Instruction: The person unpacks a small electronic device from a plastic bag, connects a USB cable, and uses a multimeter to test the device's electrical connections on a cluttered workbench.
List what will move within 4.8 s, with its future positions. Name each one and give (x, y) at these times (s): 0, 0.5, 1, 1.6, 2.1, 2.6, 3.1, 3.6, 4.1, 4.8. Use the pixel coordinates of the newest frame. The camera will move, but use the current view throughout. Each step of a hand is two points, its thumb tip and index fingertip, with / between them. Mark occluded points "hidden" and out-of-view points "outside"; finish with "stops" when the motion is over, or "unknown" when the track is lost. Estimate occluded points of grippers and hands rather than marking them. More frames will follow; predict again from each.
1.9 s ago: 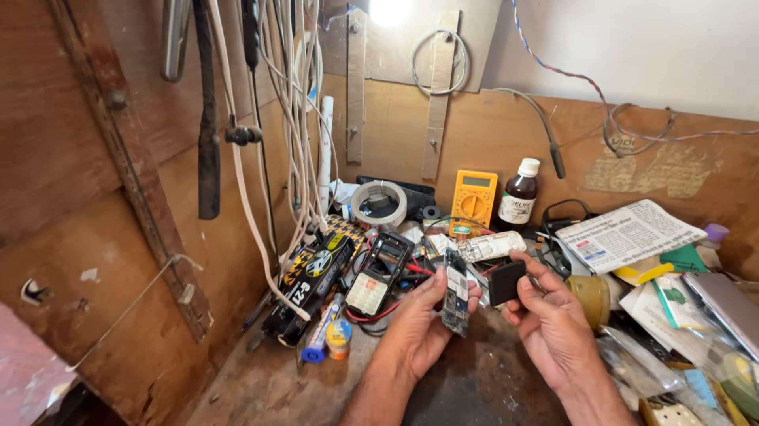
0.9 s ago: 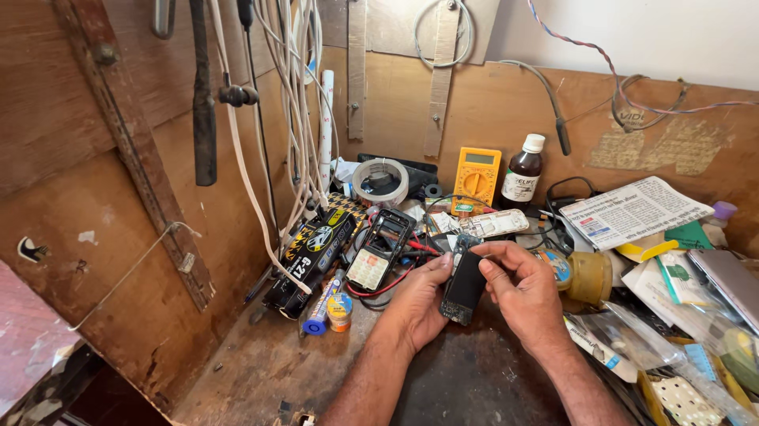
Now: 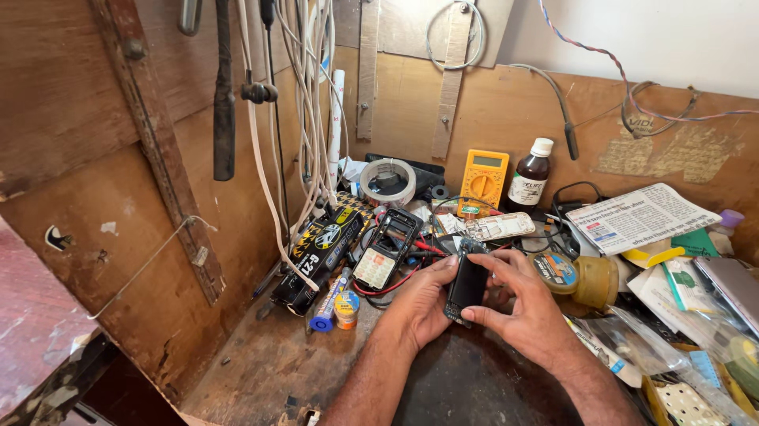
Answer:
phone circuit board with screen and white keypad: (464, 286) (463, 287) (465, 286) (465, 286) (467, 287) (492, 275) (513, 262) (510, 267) (506, 264) (504, 265)
left hand: (455, 258)/(474, 257) (455, 259)/(476, 258) (454, 259)/(476, 260) (455, 258)/(476, 259) (457, 259)/(476, 259) (448, 249)/(473, 262) (463, 253)/(461, 239) (492, 250)/(491, 230) (499, 248)/(512, 248) (501, 251)/(508, 249)
right hand: (464, 317)/(469, 260) (464, 320)/(465, 260) (467, 319)/(470, 261) (460, 321)/(469, 260) (456, 314)/(474, 262) (503, 271)/(492, 255) (553, 254)/(525, 249) (551, 258)/(519, 247) (547, 255)/(515, 249) (543, 253)/(510, 248)

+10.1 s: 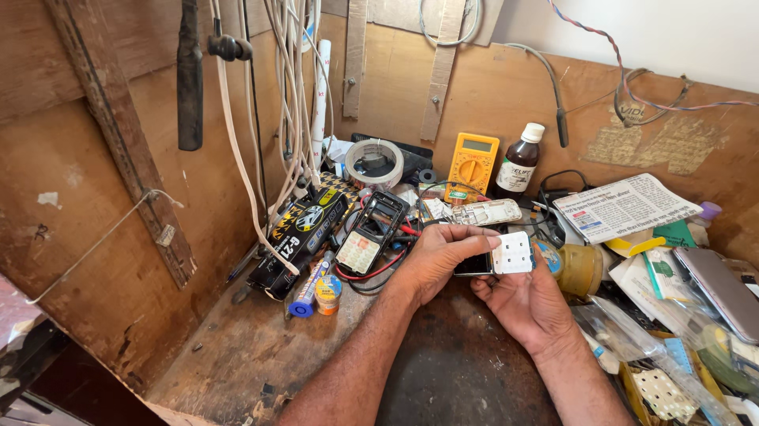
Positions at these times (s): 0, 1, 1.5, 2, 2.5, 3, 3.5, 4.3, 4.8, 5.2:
left hand: (492, 242)/(497, 240) (491, 242)/(498, 240) (493, 242)/(499, 243) (494, 240)/(501, 240) (466, 206)/(490, 224) (478, 228)/(494, 228) (490, 241)/(501, 240) stops

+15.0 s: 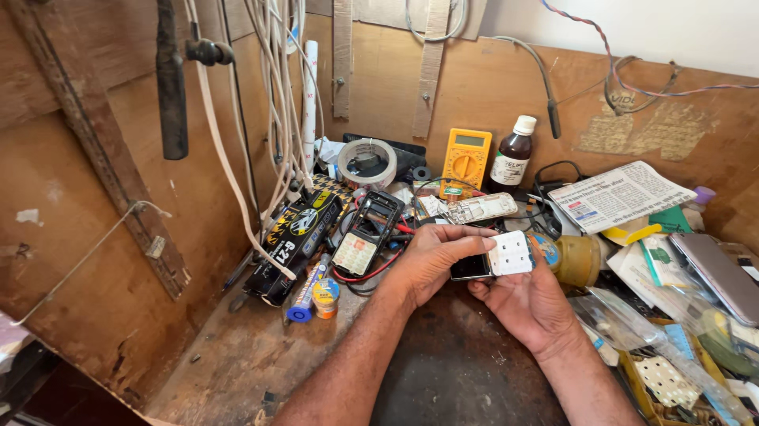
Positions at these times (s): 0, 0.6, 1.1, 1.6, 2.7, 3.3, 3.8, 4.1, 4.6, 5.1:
left hand: (487, 243)/(495, 236) (488, 245)/(494, 238) (487, 243)/(494, 237) (488, 243)/(495, 237) (488, 243)/(498, 239) (487, 242)/(497, 238) (489, 244)/(497, 238) (487, 243)/(496, 238) (488, 243)/(496, 238) (478, 219)/(491, 225)

